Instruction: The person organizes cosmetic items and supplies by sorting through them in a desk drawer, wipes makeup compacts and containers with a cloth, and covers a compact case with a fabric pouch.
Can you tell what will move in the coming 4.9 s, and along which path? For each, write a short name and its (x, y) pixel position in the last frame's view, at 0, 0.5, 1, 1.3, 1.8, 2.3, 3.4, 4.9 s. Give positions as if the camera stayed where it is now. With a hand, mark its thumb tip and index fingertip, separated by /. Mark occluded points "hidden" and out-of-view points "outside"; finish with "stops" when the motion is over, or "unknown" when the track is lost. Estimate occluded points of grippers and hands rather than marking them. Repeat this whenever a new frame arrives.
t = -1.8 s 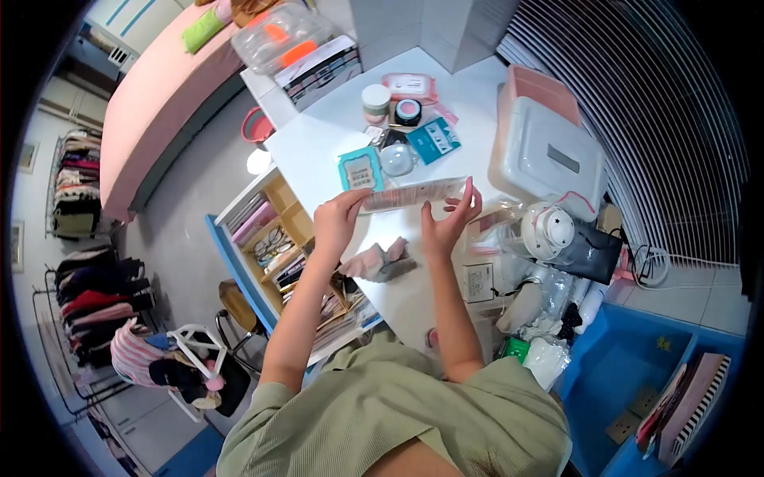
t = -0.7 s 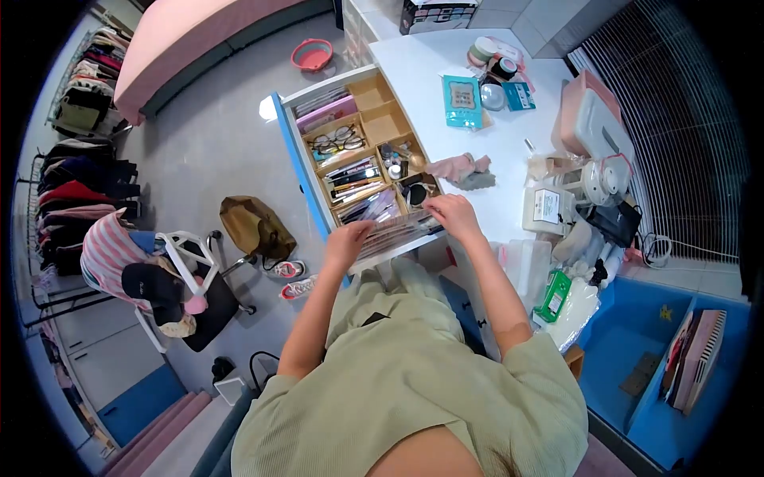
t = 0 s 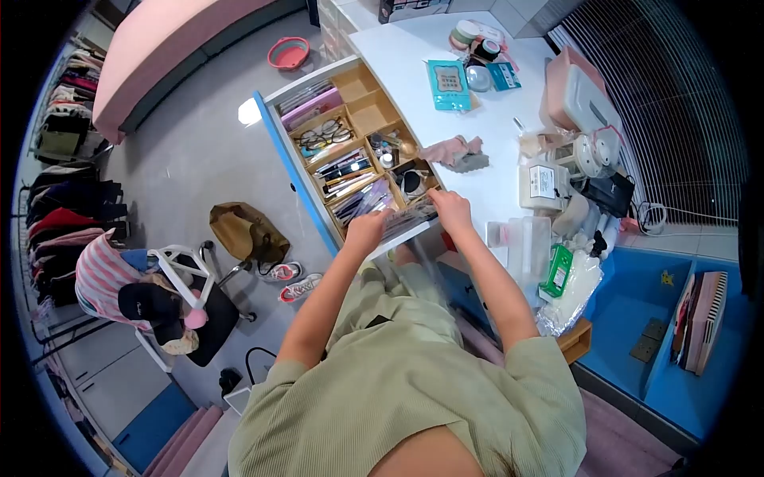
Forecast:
left hand: (382, 224)/(390, 212) (376, 226)/(384, 214) (382, 230)/(395, 218) (378, 231)/(388, 216) (389, 227)/(399, 214) (402, 219)/(412, 207) (394, 223)/(402, 212) (401, 203)/(410, 190)

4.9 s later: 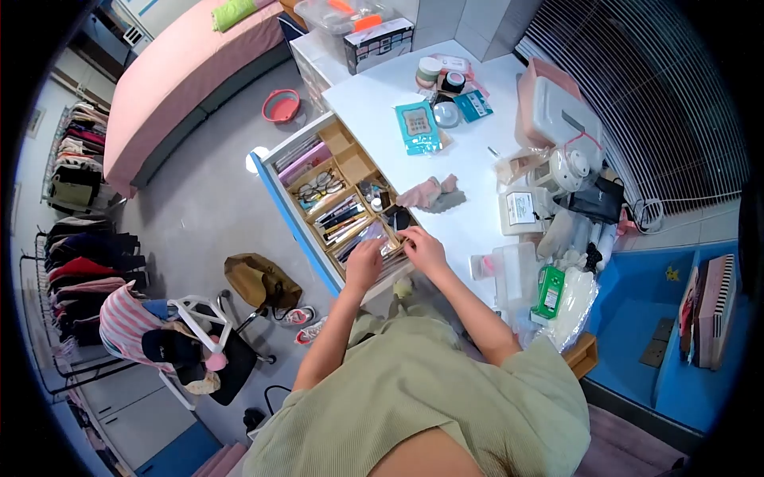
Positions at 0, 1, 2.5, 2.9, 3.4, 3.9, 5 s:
pink and grey cloth: (432, 194) (432, 194) (432, 194) (432, 194) (432, 194) (432, 194) (410, 176)
small clear packet with beige pad: (443, 140) (443, 140) (438, 149) (411, 145) (352, 191) (381, 184) hidden
small silver cosmetic tool: (492, 151) (492, 151) (472, 151) (429, 162) hidden hidden (422, 192)
left hand: (379, 251)/(385, 239) (368, 202)/(380, 198) (434, 147)/(441, 134) (409, 142)/(413, 136) (350, 189)/(353, 185) (368, 186)/(380, 174) (411, 169)/(422, 173)
right hand: (407, 242)/(401, 234) (398, 199)/(402, 191) (470, 155)/(478, 151) (429, 163)/(431, 158) (360, 207)/(357, 209) (389, 197)/(383, 198) (421, 192)/(428, 186)

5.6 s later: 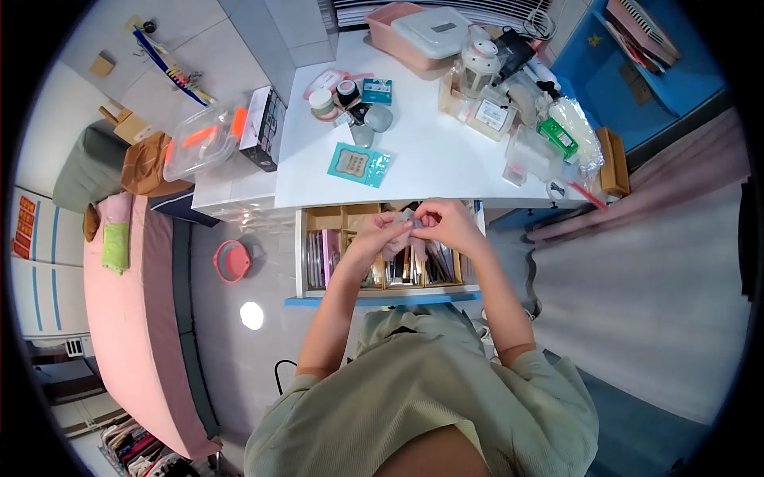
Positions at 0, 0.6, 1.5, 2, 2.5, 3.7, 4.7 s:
pink and grey cloth: (402, 234) (393, 257) (408, 258) (428, 233) (423, 218) (357, 156) (370, 194)
small silver cosmetic tool: (415, 221) (429, 228) (442, 235) hidden hidden hidden hidden
left hand: (406, 227)/(409, 228) (390, 241)/(392, 233) (393, 239)/(401, 244) (419, 224)/(425, 224) (421, 229)/(419, 218) (346, 150)/(358, 145) (361, 180)/(374, 176)
right hand: (416, 231)/(420, 222) (395, 240)/(400, 246) (447, 230)/(445, 239) (446, 220)/(437, 229) (436, 205)/(436, 206) (383, 108)/(386, 100) (377, 187)/(379, 181)

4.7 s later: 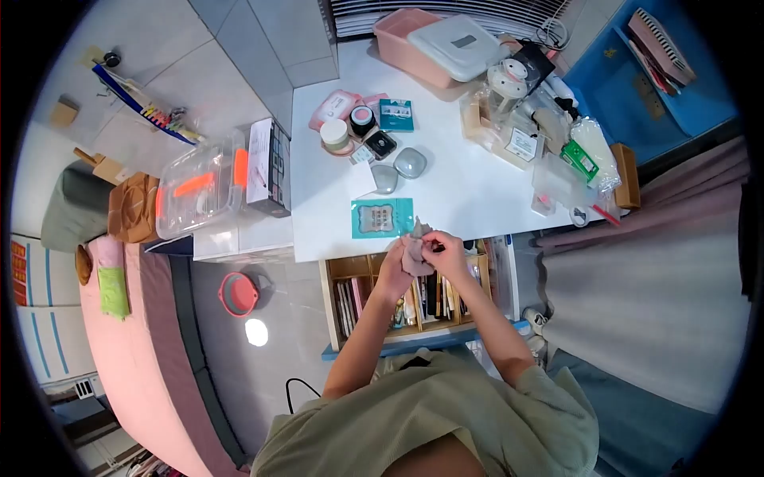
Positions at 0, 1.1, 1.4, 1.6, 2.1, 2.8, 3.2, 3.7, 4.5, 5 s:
pink and grey cloth: (414, 253) (423, 311) (410, 321) (408, 335) (405, 347) (365, 360) (338, 347) (338, 302) (286, 269) (322, 190)
left hand: (404, 240)/(416, 233) (403, 301)/(416, 297) (417, 317)/(413, 315) (416, 338)/(414, 331) (415, 350)/(411, 349) (360, 345)/(373, 345) (320, 342)/(337, 331) (317, 299)/(325, 292) (259, 263)/(271, 257) (308, 177)/(306, 154)
right hand: (422, 246)/(423, 239) (466, 280)/(463, 279) (446, 266)/(445, 254) (452, 316)/(448, 314) (458, 350)/(464, 345) (378, 361)/(374, 349) (351, 339)/(344, 329) (343, 284)/(339, 295) (295, 264)/(290, 262) (324, 176)/(329, 176)

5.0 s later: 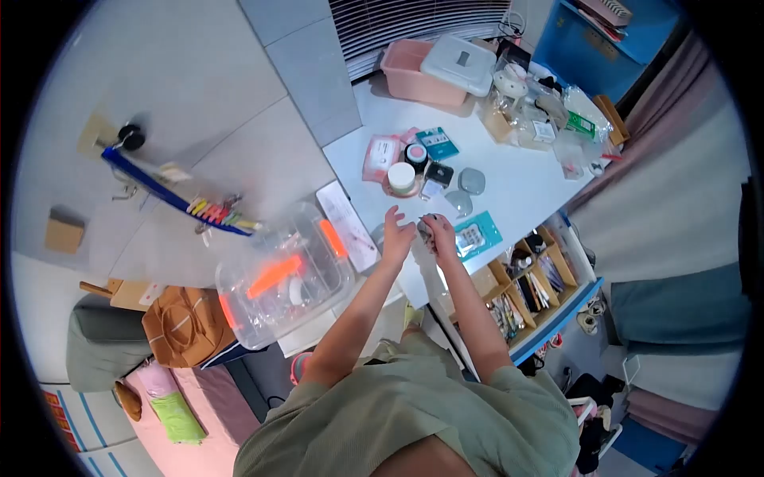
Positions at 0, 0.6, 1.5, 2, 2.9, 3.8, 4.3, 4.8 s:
pink and grey cloth: (427, 231) (423, 195) (401, 298) (391, 372) (420, 374) (456, 342) (465, 369) (482, 357)
green jar with white lid: (401, 178) (400, 178) (388, 298) (385, 346) (403, 343) (489, 335) (483, 354) (487, 347)
left hand: (413, 224)/(395, 204) (410, 192)/(387, 174) (409, 310)/(393, 273) (402, 364)/(389, 333) (409, 367)/(413, 327) (463, 323)/(481, 305) (472, 337)/(490, 324) (484, 339)/(492, 324)
right hand: (426, 217)/(427, 217) (422, 179)/(416, 177) (399, 302)/(403, 289) (388, 374)/(392, 367) (455, 383)/(428, 350) (514, 336)/(492, 317) (503, 356)/(515, 330) (472, 363)/(499, 338)

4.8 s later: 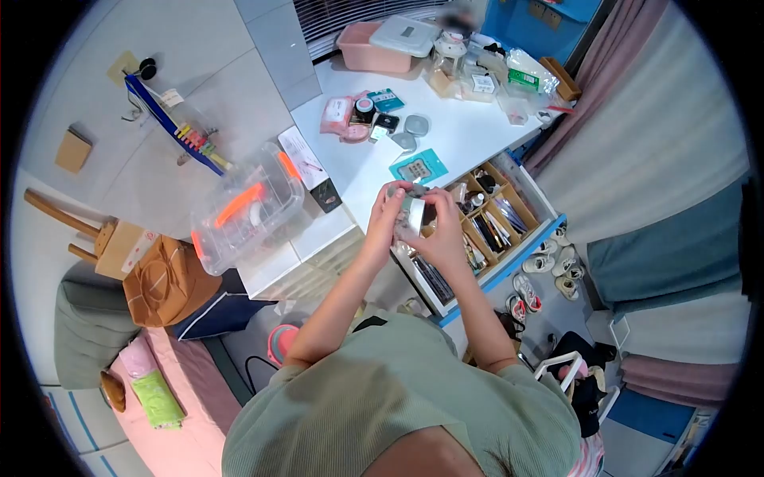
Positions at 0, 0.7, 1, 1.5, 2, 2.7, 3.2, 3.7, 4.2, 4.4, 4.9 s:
pink and grey cloth: (405, 217) (415, 256) (398, 258) (400, 264) (405, 250) (384, 214) (354, 169) (344, 160) (367, 141) (391, 148) (427, 161)
green jar with white lid: (413, 215) (423, 227) (416, 237) (409, 236) stops
pink compact case: (355, 132) (355, 132) (355, 132) (355, 132) (355, 132) (355, 132) (351, 133) (354, 140) (378, 140) (402, 142) (448, 140)
left hand: (398, 188)/(410, 185) (411, 233)/(414, 237) (397, 243)/(404, 260) (395, 252)/(398, 251) (415, 255)/(409, 250) (380, 202)/(383, 202) (349, 158)/(347, 158) (347, 154)/(343, 154) (355, 128)/(366, 121) (379, 137)/(385, 125) (413, 149)/(434, 146)
right hand: (400, 233)/(423, 203) (422, 227)/(432, 217) (413, 245)/(429, 222) (411, 244)/(412, 220) (410, 250)/(407, 232) (394, 195)/(388, 190) (358, 138)/(355, 123) (353, 141)/(355, 124) (370, 138)/(380, 121) (393, 137)/(407, 121) (441, 139)/(460, 119)

